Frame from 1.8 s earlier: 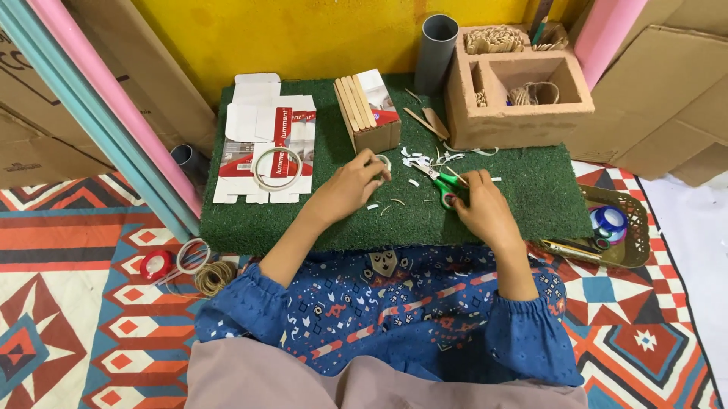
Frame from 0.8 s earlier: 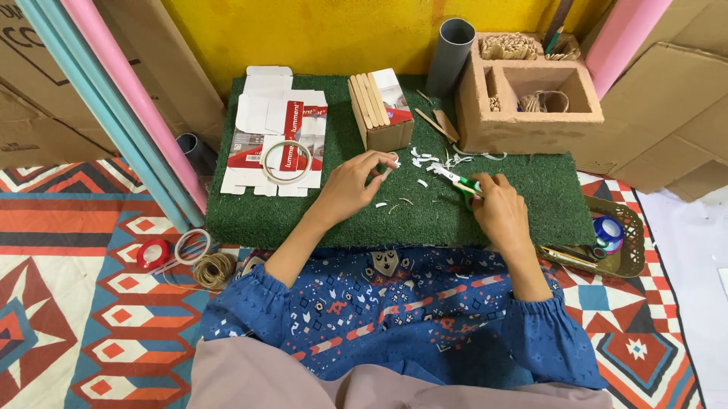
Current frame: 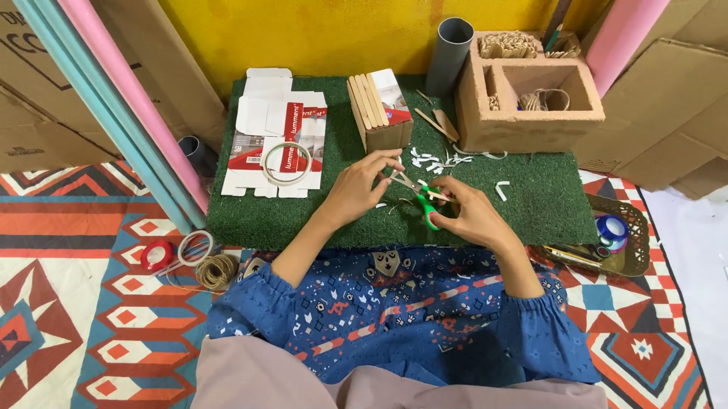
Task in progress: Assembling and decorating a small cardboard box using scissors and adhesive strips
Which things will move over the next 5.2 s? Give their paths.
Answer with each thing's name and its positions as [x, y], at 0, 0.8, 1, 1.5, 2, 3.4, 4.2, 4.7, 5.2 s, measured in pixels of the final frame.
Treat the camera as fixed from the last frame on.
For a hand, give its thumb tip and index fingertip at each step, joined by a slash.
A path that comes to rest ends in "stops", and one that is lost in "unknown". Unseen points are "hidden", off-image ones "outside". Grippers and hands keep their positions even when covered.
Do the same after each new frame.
green-handled scissors: [421, 195] [418, 197] [414, 198] [447, 171] [461, 159] stops
wooden craft stick: [438, 195] [439, 196] [434, 197] [463, 169] [452, 152] [390, 170] [370, 154] [385, 154] [384, 155]
left hand: [385, 180]/[399, 170] [384, 184]/[399, 173] [380, 183]/[398, 172] [382, 187]/[392, 168] [395, 171]/[395, 167] [388, 171]/[389, 153] [363, 152]/[356, 151] [376, 160]/[377, 150] [377, 160]/[379, 151]
right hand: [436, 217]/[432, 188] [434, 212]/[423, 192] [430, 218]/[423, 195] [461, 193]/[465, 164] [442, 171]/[451, 159] [395, 176]/[393, 179] [394, 160]/[391, 163] [388, 158]/[385, 160] [387, 158]/[385, 161]

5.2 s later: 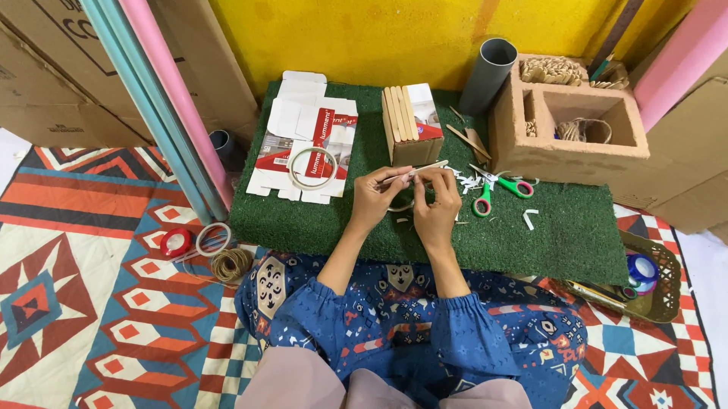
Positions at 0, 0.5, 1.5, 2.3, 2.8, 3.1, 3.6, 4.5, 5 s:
left hand: [406, 176]/[409, 167] [410, 178]/[409, 166] [409, 181]/[412, 170] [407, 178]/[410, 179] [410, 184]/[413, 181] stops
right hand: [416, 176]/[414, 178] [416, 177]/[414, 180] [427, 178]/[449, 166] [429, 177]/[438, 172] [417, 177]/[422, 166] [415, 179]/[418, 170] [413, 179]/[417, 173] [419, 181]/[419, 179] [420, 181]/[421, 182]

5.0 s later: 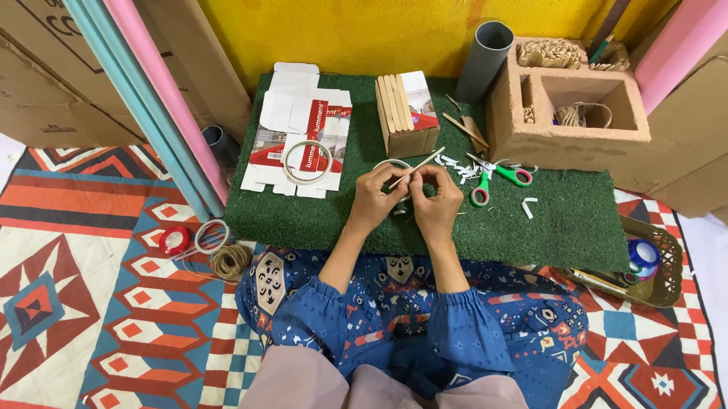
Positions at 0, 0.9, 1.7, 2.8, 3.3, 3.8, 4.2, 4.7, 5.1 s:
right hand: [416, 172]/[416, 173] [421, 174]/[421, 168] [421, 170]/[421, 167] [419, 171]/[419, 171] [416, 173]/[417, 172] [417, 171]/[418, 169] [415, 173]/[417, 173] [418, 173]/[458, 152] [415, 176]/[453, 159]

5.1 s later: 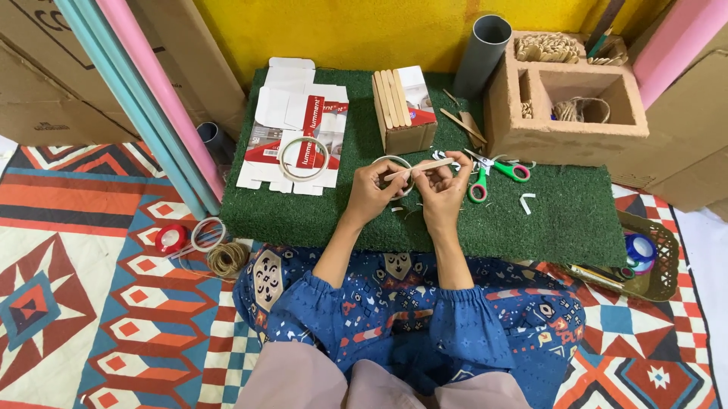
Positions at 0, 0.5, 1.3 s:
right hand: [414, 172]/[452, 154] [427, 166]/[443, 151] [413, 173]/[414, 167]

